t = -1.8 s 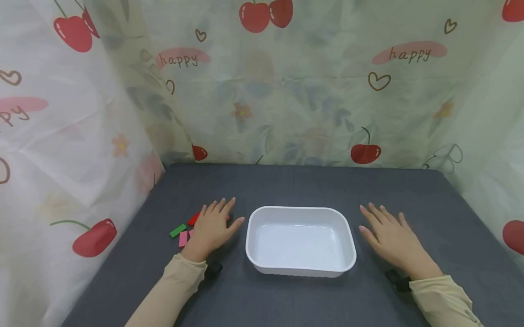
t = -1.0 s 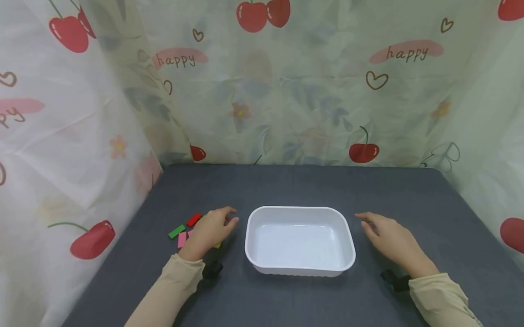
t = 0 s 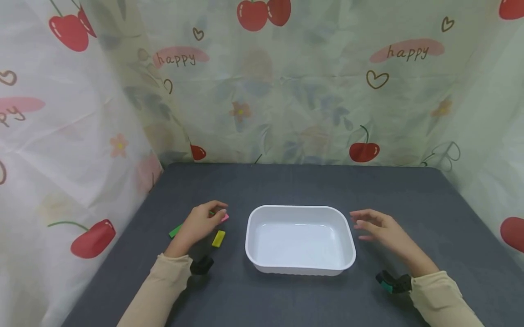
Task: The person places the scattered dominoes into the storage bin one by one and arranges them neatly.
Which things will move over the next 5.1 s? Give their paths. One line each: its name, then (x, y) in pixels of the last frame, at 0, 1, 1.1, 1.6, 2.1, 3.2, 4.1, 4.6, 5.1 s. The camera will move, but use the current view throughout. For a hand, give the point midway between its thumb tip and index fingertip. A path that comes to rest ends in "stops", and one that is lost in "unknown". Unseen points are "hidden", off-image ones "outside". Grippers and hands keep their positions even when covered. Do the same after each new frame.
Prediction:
yellow domino: (219, 238) (219, 238) (219, 238) (219, 238) (219, 238) (219, 239) (219, 235) (223, 226) (244, 223)
left hand: (228, 208) (223, 217) (222, 219) (222, 228) (222, 232) (221, 236) (221, 234) (225, 225) (246, 222)

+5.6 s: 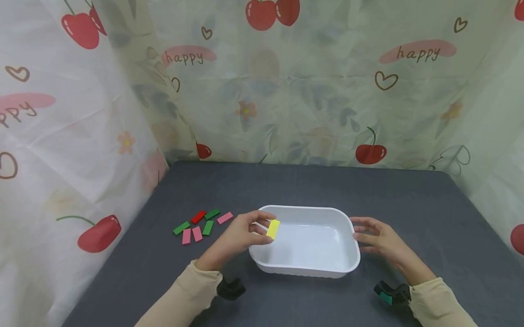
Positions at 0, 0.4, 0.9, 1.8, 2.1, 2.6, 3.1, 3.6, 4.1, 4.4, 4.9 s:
yellow domino: (273, 229) (286, 233) (299, 237) (316, 242) (319, 244) (317, 247) (316, 248) (316, 249) (316, 250) (315, 250) (320, 248)
left hand: (274, 227) (285, 231) (297, 235) (313, 240) (315, 242) (313, 245) (311, 247) (311, 248) (309, 244) (309, 246) (314, 246)

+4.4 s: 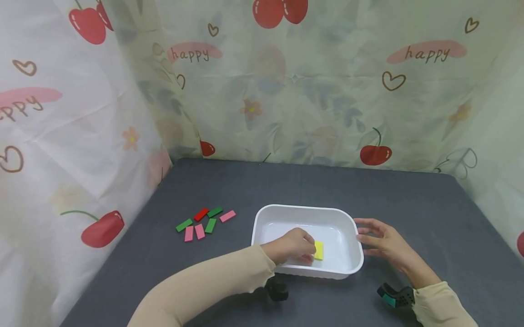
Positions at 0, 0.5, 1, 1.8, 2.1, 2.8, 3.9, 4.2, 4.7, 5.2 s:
yellow domino: (318, 251) (323, 249) (329, 248) (334, 247) stops
left hand: (312, 246) (317, 247) (322, 247) (327, 249) (327, 250) (329, 242) (257, 185) (238, 188) (229, 202) (228, 211)

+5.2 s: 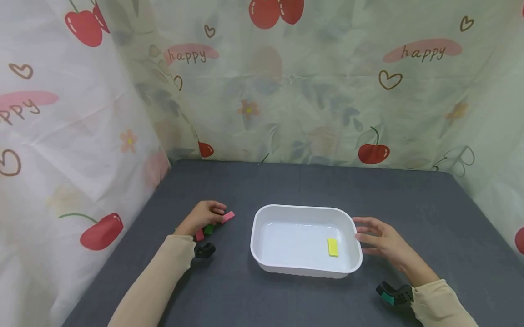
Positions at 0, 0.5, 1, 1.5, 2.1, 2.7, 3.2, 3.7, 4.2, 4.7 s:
pink domino: (228, 216) (228, 216) (230, 216) (229, 218) (231, 218) (230, 215) (235, 207) (256, 208) (283, 222) (301, 235)
left hand: (227, 212) (228, 214) (231, 215) (230, 215) (233, 216) (232, 213) (237, 206) (257, 207) (283, 221) (300, 233)

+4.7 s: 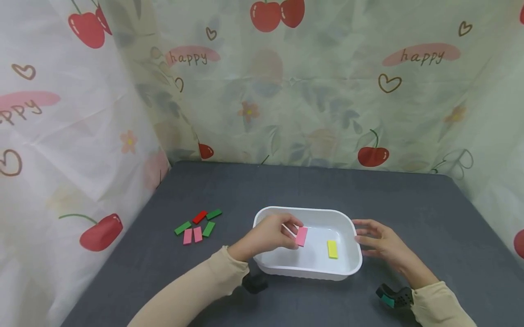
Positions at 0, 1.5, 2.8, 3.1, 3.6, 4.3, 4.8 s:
pink domino: (301, 236) (311, 248) (309, 248) (309, 248) (310, 248) (316, 248) (320, 248)
left hand: (300, 235) (308, 247) (306, 246) (306, 245) (305, 246) (311, 245) (314, 245)

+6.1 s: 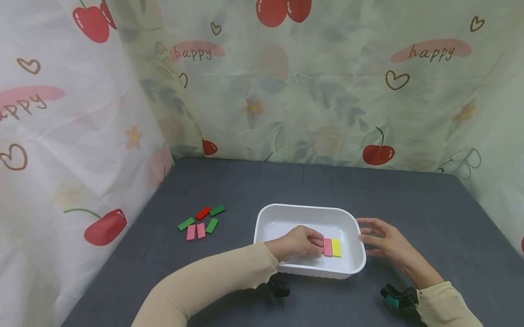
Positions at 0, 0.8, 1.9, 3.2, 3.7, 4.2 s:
left hand: (321, 244) (319, 236) (220, 186) (194, 230) stops

